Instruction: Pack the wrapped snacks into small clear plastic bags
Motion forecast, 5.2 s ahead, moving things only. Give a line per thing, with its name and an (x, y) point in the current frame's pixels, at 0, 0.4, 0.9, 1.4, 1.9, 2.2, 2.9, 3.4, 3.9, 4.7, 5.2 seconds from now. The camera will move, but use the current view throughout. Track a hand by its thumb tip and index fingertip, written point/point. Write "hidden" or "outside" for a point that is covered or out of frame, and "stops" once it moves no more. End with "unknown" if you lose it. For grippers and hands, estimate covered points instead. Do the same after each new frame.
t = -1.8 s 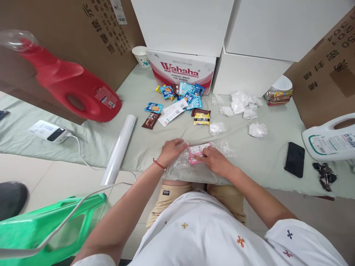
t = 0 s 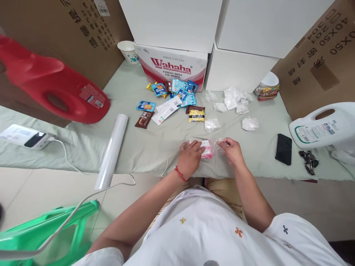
pink snack packet: (204, 149) (199, 149) (204, 148) (205, 147) (205, 147) (203, 146) (196, 149) (193, 151) (196, 157) (276, 128) (266, 104)
clear plastic wrap sheet: (210, 148) (200, 147) (204, 148) (205, 147) (205, 147) (203, 146) (196, 149) (193, 151) (196, 157) (276, 128) (266, 104)
left hand: (200, 153)/(206, 150) (196, 157)/(200, 140) (196, 153)/(197, 138) (201, 148)/(208, 142) (201, 149)/(205, 141) (201, 151)/(203, 139) (202, 158)/(195, 134) (180, 148)/(172, 129) (197, 155)/(199, 149) (182, 149)/(180, 148) (183, 154)/(186, 151)

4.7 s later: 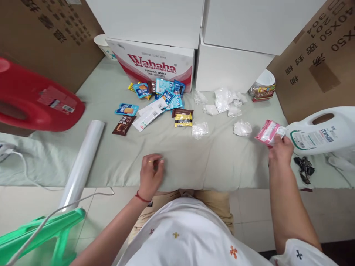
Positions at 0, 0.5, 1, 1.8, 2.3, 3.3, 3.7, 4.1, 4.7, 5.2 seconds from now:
pink snack packet: (271, 133) (261, 104) (259, 92) stops
clear plastic wrap sheet: (271, 133) (261, 104) (259, 92) stops
clear plastic wrap sheet: (200, 130) (200, 130) (200, 130) (200, 130) (206, 136) (196, 173) (193, 172) (186, 173) (183, 172) (182, 172)
crumpled clear plastic wad: (242, 129) (242, 129) (242, 129) (229, 101) (222, 103) stops
left hand: (164, 161)/(163, 159) (167, 164)/(169, 162) (168, 165)/(171, 162) (168, 167)/(171, 168) (167, 169)/(169, 169) (174, 169)/(176, 159) (185, 172)/(184, 174) (170, 158)/(168, 165) (159, 164)/(156, 159) (166, 190)/(172, 190)
right hand: (275, 133)/(271, 131) (264, 96)/(265, 97) (266, 95)/(264, 94) (222, 97)/(229, 88) (206, 140)/(208, 140) (211, 172)/(213, 168) (201, 174)/(199, 175) (205, 173)/(207, 170) (195, 172)/(204, 154) (197, 146)/(202, 146)

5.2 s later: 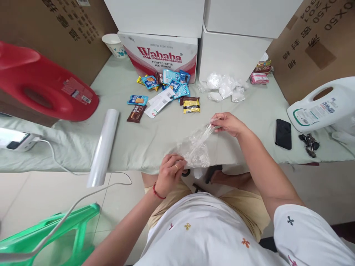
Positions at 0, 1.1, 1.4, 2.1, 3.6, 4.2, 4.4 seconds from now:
clear plastic wrap sheet: (195, 148) (193, 141) (191, 135) (193, 145) (199, 142) stops
left hand: (182, 164)/(188, 164) (189, 132)/(186, 135) (189, 133)/(186, 137) (165, 130)/(165, 140) (177, 131)/(180, 124) (182, 137)/(180, 124) (183, 138)/(180, 124)
right hand: (208, 123)/(212, 123) (219, 107)/(220, 107) (199, 142)/(199, 141) (218, 128)/(221, 127) (222, 144)/(223, 138) (235, 124)/(235, 124) (202, 104)/(199, 99)

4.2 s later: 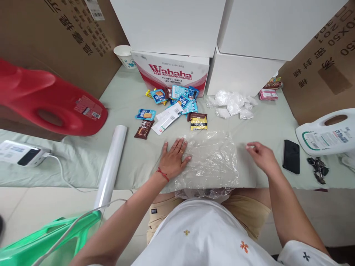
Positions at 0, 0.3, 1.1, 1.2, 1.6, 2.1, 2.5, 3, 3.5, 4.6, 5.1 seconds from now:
yellow snack packet: (199, 123) (199, 123) (200, 115) (199, 113) (146, 125) (156, 129) (207, 156) (212, 147) (194, 121) stops
brown snack packet: (197, 116) (197, 116) (196, 117) (194, 116) (142, 129) (148, 130) (201, 155) (203, 155) (206, 154) stops
brown snack packet with white lettering: (144, 129) (144, 129) (144, 129) (144, 129) (144, 129) (146, 133) (199, 156) (202, 157) (206, 156) stops
left hand: (189, 157)/(188, 142) (190, 157)/(188, 142) (190, 157)/(188, 142) (190, 157)/(188, 142) (190, 157)/(188, 143) (190, 157)/(188, 143) (188, 154)/(186, 140) (189, 155)/(185, 140) (184, 153)/(182, 139) (191, 173)/(202, 167) (197, 159)/(206, 158)
right hand: (244, 148)/(243, 147) (211, 124)/(208, 118) (199, 121)/(200, 112) (196, 121)/(196, 112) (153, 127)/(140, 120) (160, 134)/(153, 124) (210, 161)/(203, 151) (205, 153)/(207, 141) (200, 126)/(201, 117) (222, 194)/(211, 189) (218, 145)/(215, 146)

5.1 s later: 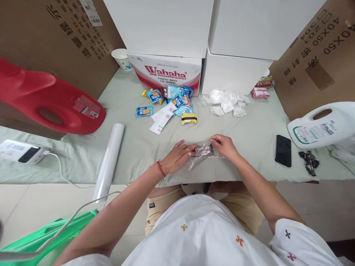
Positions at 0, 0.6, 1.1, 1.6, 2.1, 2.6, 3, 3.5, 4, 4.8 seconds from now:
clear plastic wrap sheet: (202, 153) (198, 148) (203, 150) (199, 149) (181, 152) (186, 154) (194, 152) (194, 150) (199, 153) (194, 154)
brown snack packet: (202, 151) (200, 151) (205, 151) (204, 150) (187, 152) (192, 153) (195, 151) (194, 150) (199, 153) (194, 154)
brown snack packet with white lettering: (202, 151) (200, 151) (205, 151) (204, 150) (187, 152) (192, 153) (195, 151) (194, 150) (199, 153) (194, 154)
left hand: (190, 153)/(200, 153) (163, 146)/(159, 138) (202, 155)/(207, 147) (201, 156)/(207, 148) (171, 148)/(173, 143) (184, 153)/(178, 155) (193, 150)/(197, 147) (187, 149)/(182, 137) (198, 158)/(197, 148) (195, 162)/(195, 147)
right hand: (211, 140)/(209, 142) (214, 139)/(213, 134) (221, 146)/(223, 149) (210, 141)/(213, 144) (184, 156)/(186, 148) (191, 163)/(188, 152) (195, 166)/(191, 159) (197, 153)/(192, 146) (206, 155)/(200, 151) (200, 158)/(191, 152)

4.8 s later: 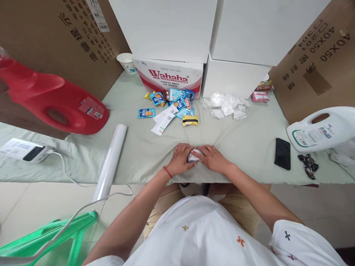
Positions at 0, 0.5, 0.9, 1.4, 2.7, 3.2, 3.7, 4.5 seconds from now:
clear plastic wrap sheet: (194, 155) (194, 159) (210, 162) (265, 109) (263, 89) stops
brown snack packet: (194, 155) (194, 159) (211, 162) (266, 109) (263, 89) stops
brown snack packet with white lettering: (194, 155) (194, 159) (211, 162) (266, 109) (263, 89) stops
clear plastic wrap sheet: (217, 114) (217, 114) (217, 114) (217, 114) (202, 145) (200, 161) (197, 158) (200, 159)
left hand: (196, 163)/(195, 148) (197, 152)/(195, 150) (197, 155)/(193, 152) (163, 164)/(162, 165) (186, 165)/(185, 162) (185, 162)/(183, 164) (202, 164)/(197, 168) (190, 165)/(188, 170)
right hand: (200, 160)/(192, 153) (199, 154)/(192, 153) (212, 166)/(210, 157) (274, 101)/(274, 108) (203, 146)/(205, 150) (215, 160)/(216, 159) (206, 170)/(203, 169) (217, 163)/(218, 162)

